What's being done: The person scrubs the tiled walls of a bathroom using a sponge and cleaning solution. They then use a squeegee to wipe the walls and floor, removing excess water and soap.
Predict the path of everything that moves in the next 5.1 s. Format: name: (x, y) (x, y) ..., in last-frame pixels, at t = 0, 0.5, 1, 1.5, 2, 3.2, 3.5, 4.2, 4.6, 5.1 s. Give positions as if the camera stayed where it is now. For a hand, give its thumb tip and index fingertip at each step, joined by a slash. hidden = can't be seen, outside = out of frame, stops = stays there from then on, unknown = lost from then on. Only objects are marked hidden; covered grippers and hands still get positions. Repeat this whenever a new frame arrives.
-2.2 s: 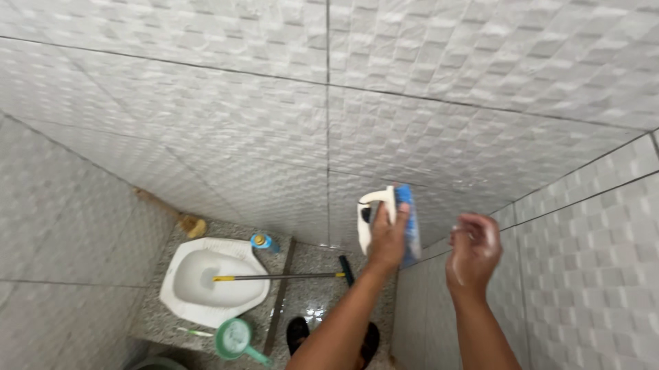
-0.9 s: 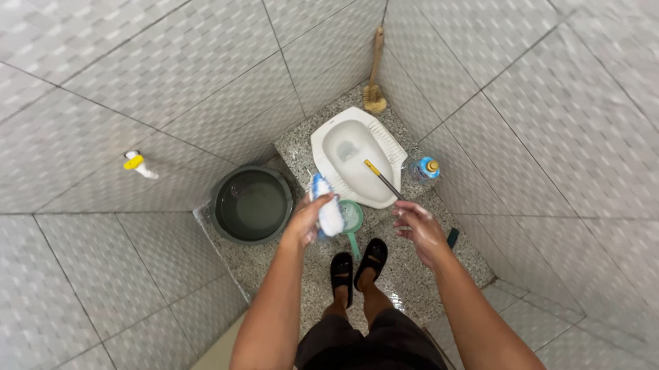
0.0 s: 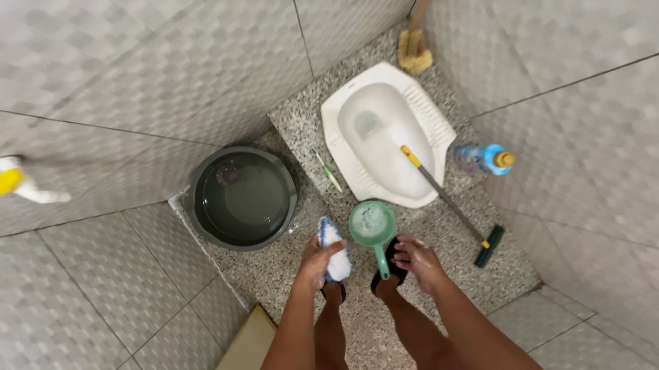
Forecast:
blue and white scrub brush with handle: (334, 251) (337, 224) (347, 222) (402, 251) (611, 330) outside outside outside outside outside
left hand: (345, 243)/(334, 235) (344, 218)/(338, 215) (354, 217)/(348, 213) (415, 242)/(407, 230) outside/(617, 303) outside outside outside outside outside
right hand: (405, 243)/(398, 239) (371, 215)/(368, 214) (378, 208)/(377, 208) (491, 239)/(468, 230) outside outside outside outside outside outside

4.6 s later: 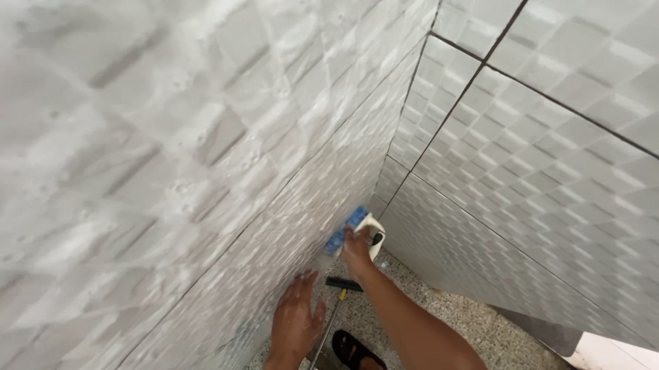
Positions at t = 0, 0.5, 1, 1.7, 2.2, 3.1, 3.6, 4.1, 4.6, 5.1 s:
blue and white scrub brush with handle: (356, 232) (354, 236) (372, 214) (348, 230) (349, 216) (346, 237) (327, 242) (294, 283) (345, 222) (346, 203)
left hand: (321, 300)/(313, 269) (313, 300)/(296, 271) (289, 315)/(270, 298) (294, 316)/(277, 296) (280, 319)/(265, 299) (264, 366)/(250, 346) (262, 365)/(252, 347) (271, 362)/(261, 343) (290, 342)/(279, 324) outside/(239, 359)
right hand: (346, 225)/(370, 226) (346, 227)/(365, 231) (359, 203)/(379, 202) (338, 215)/(342, 213) (330, 198)/(326, 197) (336, 231)/(336, 229) (332, 228)/(324, 236) (297, 268)/(291, 273) (344, 207)/(336, 209) (327, 198)/(361, 190)

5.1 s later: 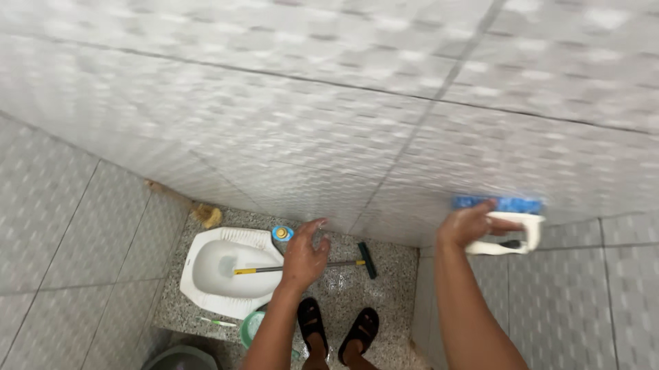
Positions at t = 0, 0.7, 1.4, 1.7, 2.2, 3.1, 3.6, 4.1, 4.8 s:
blue and white scrub brush with handle: (500, 220) (320, 197) (306, 173) (346, 199) (317, 175) (251, 147) (305, 165) (272, 165) (264, 159)
left hand: (326, 237)/(325, 219) (281, 239)/(279, 221) (299, 201)/(298, 193) (323, 231)/(316, 218) (332, 189)/(329, 179) (238, 129)/(228, 135) (288, 152)/(284, 170) (263, 149)/(257, 163) (256, 147)/(244, 152)
right hand: (495, 200)/(522, 226) (312, 200)/(288, 192) (299, 180)/(276, 170) (348, 210)/(319, 201) (320, 190)/(296, 174) (326, 175)/(308, 166) (336, 195)/(324, 189) (328, 179)/(316, 170) (344, 187)/(332, 178)

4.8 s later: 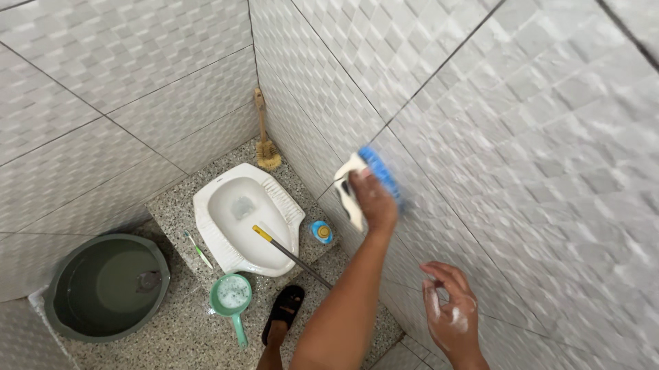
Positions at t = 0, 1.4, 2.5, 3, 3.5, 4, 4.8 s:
blue and white scrub brush with handle: (368, 185) (459, 222) (396, 234) (421, 273) (399, 221) (436, 304) (399, 249)
left hand: (373, 172)/(354, 163) (475, 232)/(451, 208) (402, 223)/(394, 221) (429, 257)/(416, 253) (409, 205)/(404, 203) (430, 283)/(420, 279) (403, 229)/(395, 229)
right hand: (427, 281)/(423, 265) (496, 297)/(496, 282) (488, 315)/(487, 305) (476, 329)/(477, 320) (520, 354)/(523, 339) outside/(511, 360) (505, 355)/(504, 344)

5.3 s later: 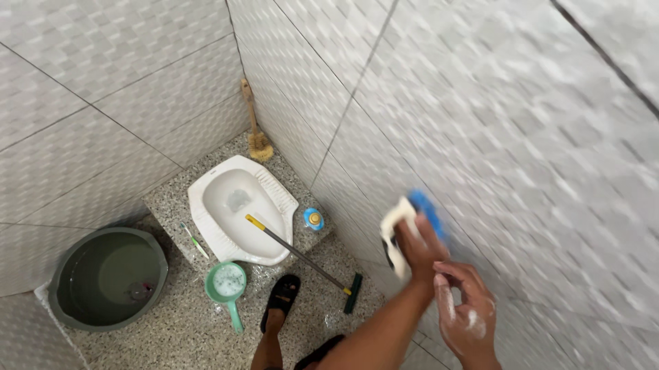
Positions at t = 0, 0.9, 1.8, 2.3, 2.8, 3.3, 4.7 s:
blue and white scrub brush with handle: (412, 228) (341, 165) (345, 173) (349, 151) (433, 239) (401, 176) (357, 202)
left hand: (422, 213)/(407, 206) (337, 145)/(335, 148) (340, 153)/(330, 157) (353, 135)/(345, 133) (442, 229)/(417, 212) (430, 173)/(401, 162) (361, 177)/(341, 185)
right hand: (440, 277)/(439, 266) (378, 214)/(378, 193) (403, 252)/(401, 242) (426, 276)/(422, 268) (447, 286)/(447, 277) (494, 317)/(493, 311) (397, 259)/(395, 251)

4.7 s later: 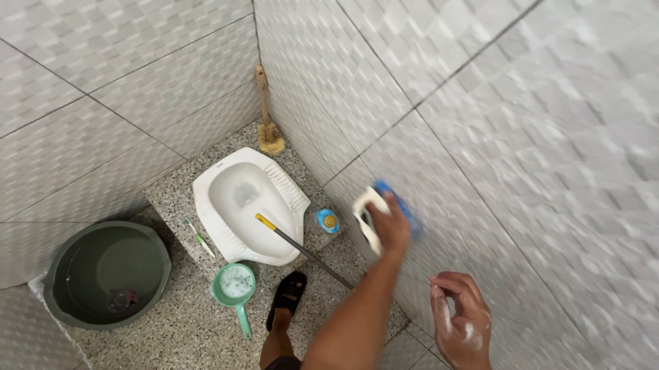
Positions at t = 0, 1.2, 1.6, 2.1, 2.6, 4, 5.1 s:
blue and white scrub brush with handle: (383, 214) (412, 164) (393, 209) (424, 176) (455, 274) (448, 258) (440, 229)
left hand: (390, 189)/(366, 194) (418, 154)/(411, 143) (394, 189)/(384, 185) (444, 169)/(423, 148) (465, 264)/(452, 249) (460, 251)/(454, 237) (459, 223)/(438, 202)
right hand: (435, 288)/(434, 279) (468, 301)/(468, 293) (483, 337)/(483, 329) (524, 367)/(524, 359) outside outside (493, 331)/(492, 324)

